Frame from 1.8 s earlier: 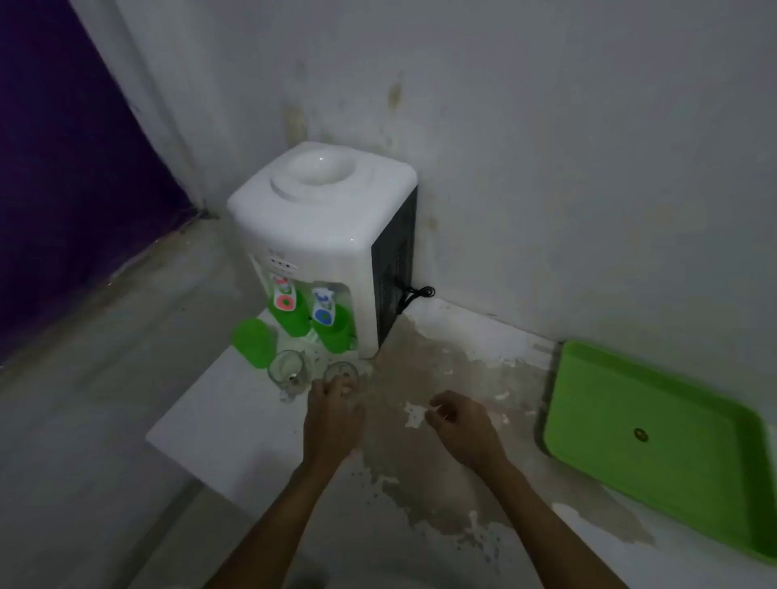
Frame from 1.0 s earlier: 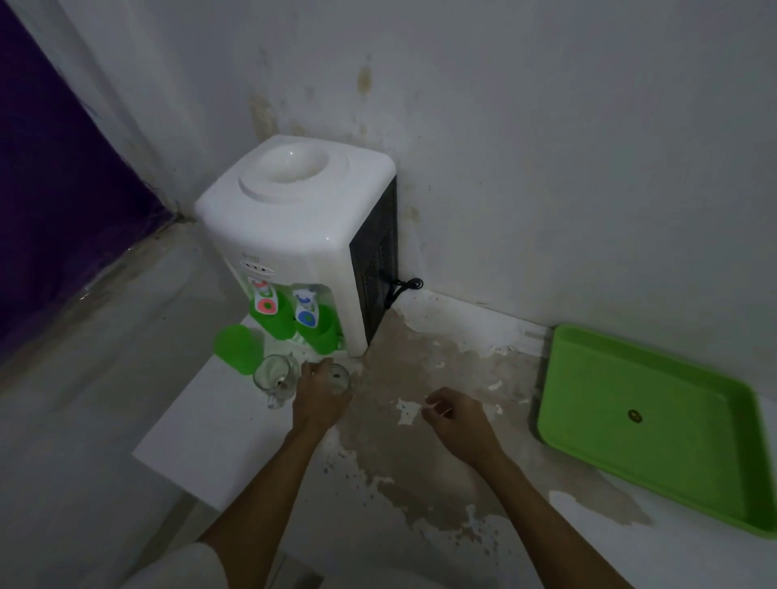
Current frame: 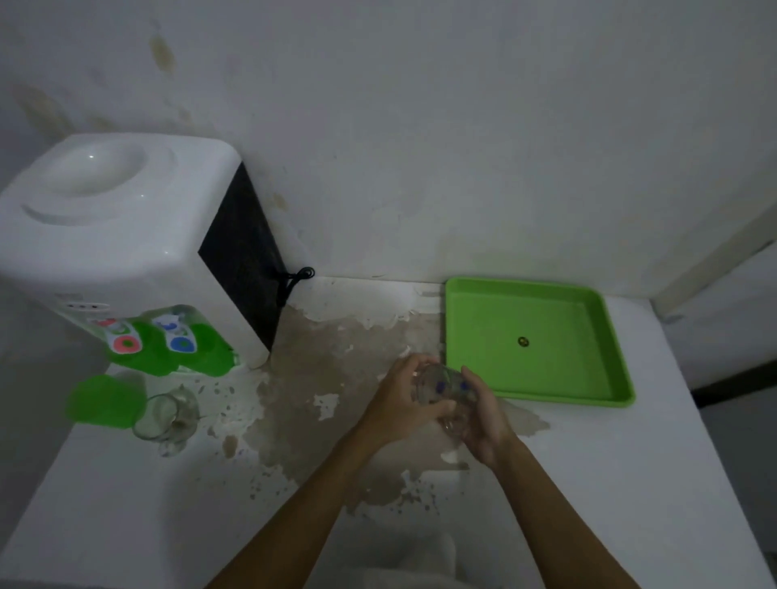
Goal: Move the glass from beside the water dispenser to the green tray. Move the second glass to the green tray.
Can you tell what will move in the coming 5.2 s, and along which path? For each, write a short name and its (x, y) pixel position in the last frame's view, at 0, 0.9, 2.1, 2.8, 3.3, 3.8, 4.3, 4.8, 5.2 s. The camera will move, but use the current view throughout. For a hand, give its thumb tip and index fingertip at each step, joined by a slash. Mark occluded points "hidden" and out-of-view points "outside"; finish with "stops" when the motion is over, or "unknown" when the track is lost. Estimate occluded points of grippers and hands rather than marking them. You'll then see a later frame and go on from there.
clear glass mug: (442, 391) (482, 359) stops
clear glass mug: (168, 418) (168, 418) (168, 418) (164, 409) (291, 397) (442, 387) (522, 406) (575, 367) (564, 370)
left hand: (453, 406)/(439, 364) (414, 386)/(412, 368) (196, 431)/(178, 418) (183, 424)/(157, 396) (315, 405)/(291, 376) (458, 404)/(445, 361) (496, 397)/(496, 376) (471, 374)/(483, 360) (453, 377)/(458, 369)
right hand: (459, 370)/(431, 379) (473, 371)/(476, 345) (285, 412)/(281, 407) (283, 412)/(279, 410) (347, 408)/(347, 411) (462, 371)/(430, 380) (527, 383)/(540, 380) (545, 361)/(570, 345) (552, 381)/(550, 358)

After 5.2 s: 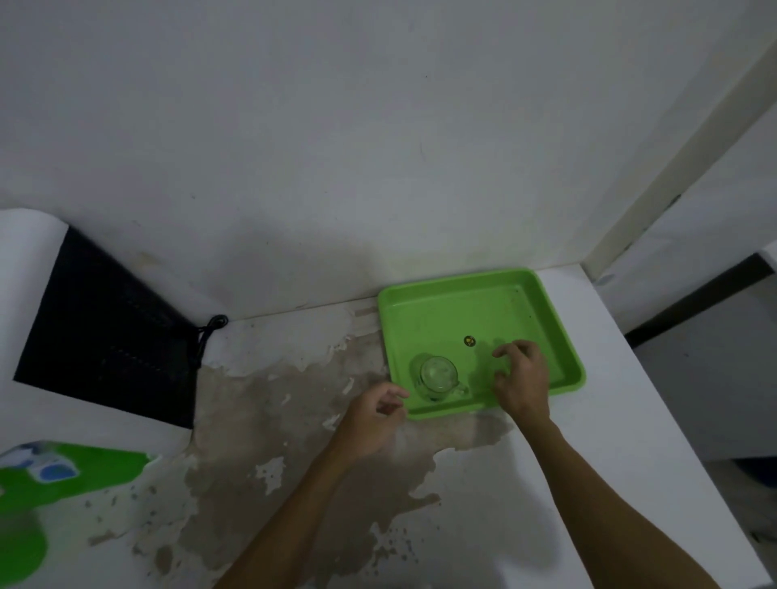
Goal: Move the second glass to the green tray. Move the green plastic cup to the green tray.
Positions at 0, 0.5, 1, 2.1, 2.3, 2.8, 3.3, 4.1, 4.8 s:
green plastic cup: (100, 469) (100, 469) (100, 469) (117, 487) (159, 488) (311, 411) (413, 347) (422, 312) (426, 310)
left hand: (401, 411)/(406, 399) (375, 429)/(385, 419) (216, 497)/(215, 493) (119, 497)/(105, 510) (162, 501)/(144, 515) (308, 452)/(290, 452) (358, 382)/(350, 367) (350, 357)/(350, 348) (295, 406)/(297, 399)
right hand: (505, 384)/(498, 360) (459, 361)/(454, 359) (274, 457)/(266, 463) (243, 471)/(237, 476) (262, 478)/(254, 483) (328, 405)/(304, 425) (422, 328)/(442, 320) (416, 324)/(422, 289) (354, 359)/(350, 358)

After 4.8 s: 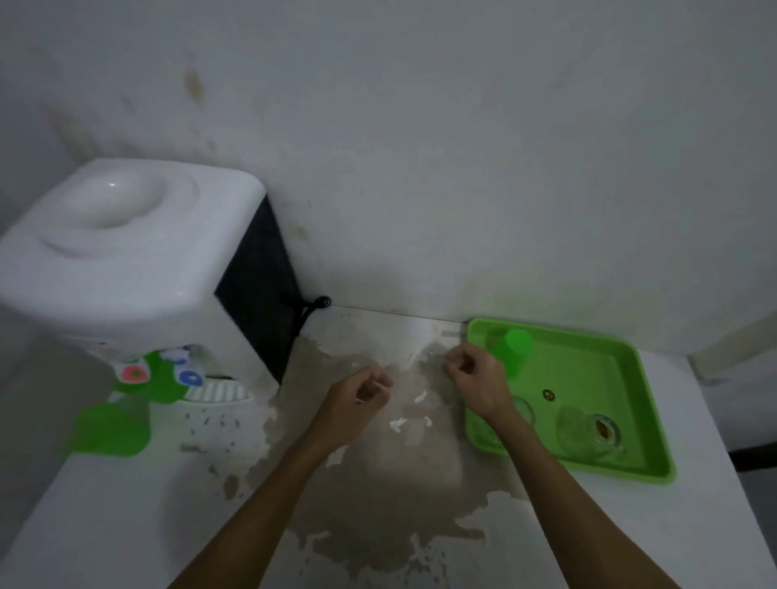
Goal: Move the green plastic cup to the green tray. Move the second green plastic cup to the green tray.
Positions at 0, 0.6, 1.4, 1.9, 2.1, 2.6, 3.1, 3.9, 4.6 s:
green plastic cup: (155, 378) (155, 378) (155, 378) (149, 379) (148, 380) (180, 413) (330, 428) (513, 372) (573, 367)
left hand: (387, 392)/(391, 387) (213, 432)/(214, 428) (202, 414)/(171, 376) (197, 418)/(164, 386) (199, 417)/(174, 392) (216, 420)/(208, 430) (342, 447)/(333, 432) (516, 411)/(528, 389) (505, 369)/(514, 363)
right hand: (448, 370)/(447, 367) (300, 409)/(294, 410) (295, 407)/(292, 409) (305, 405)/(302, 407) (310, 405)/(305, 407) (325, 422)/(320, 424) (369, 443)/(371, 446) (544, 365)/(529, 369) (561, 366)/(586, 358)

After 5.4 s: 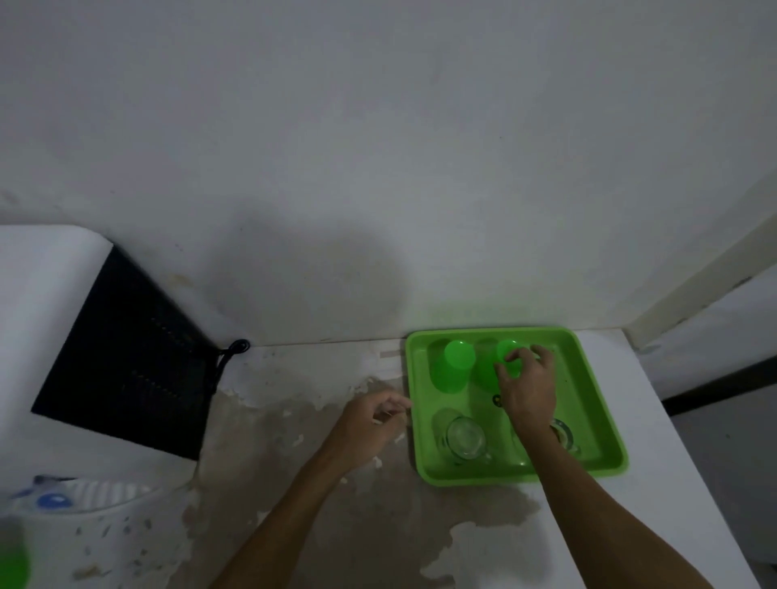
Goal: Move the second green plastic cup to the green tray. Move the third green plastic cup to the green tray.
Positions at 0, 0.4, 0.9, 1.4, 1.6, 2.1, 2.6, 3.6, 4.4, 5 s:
green plastic cup: (11, 568) (11, 568) (11, 568) (11, 568) outside (31, 546) (249, 507) (505, 413) (547, 360) (545, 364)
left hand: (405, 416)/(416, 407) (377, 437)/(385, 420) (174, 568)/(170, 556) outside outside (10, 574)/outside (244, 554)/(212, 513) (501, 440)/(496, 385) (474, 405)/(465, 362) (468, 407)/(465, 355)
right hand: (497, 369)/(507, 364) (487, 386)/(491, 368) (266, 498)/(254, 502) (143, 552)/(141, 555) (131, 550)/(130, 553) (177, 522)/(175, 523) (306, 504)/(296, 504) (550, 400)/(536, 391) (543, 355)/(558, 356) (562, 391)/(566, 359)

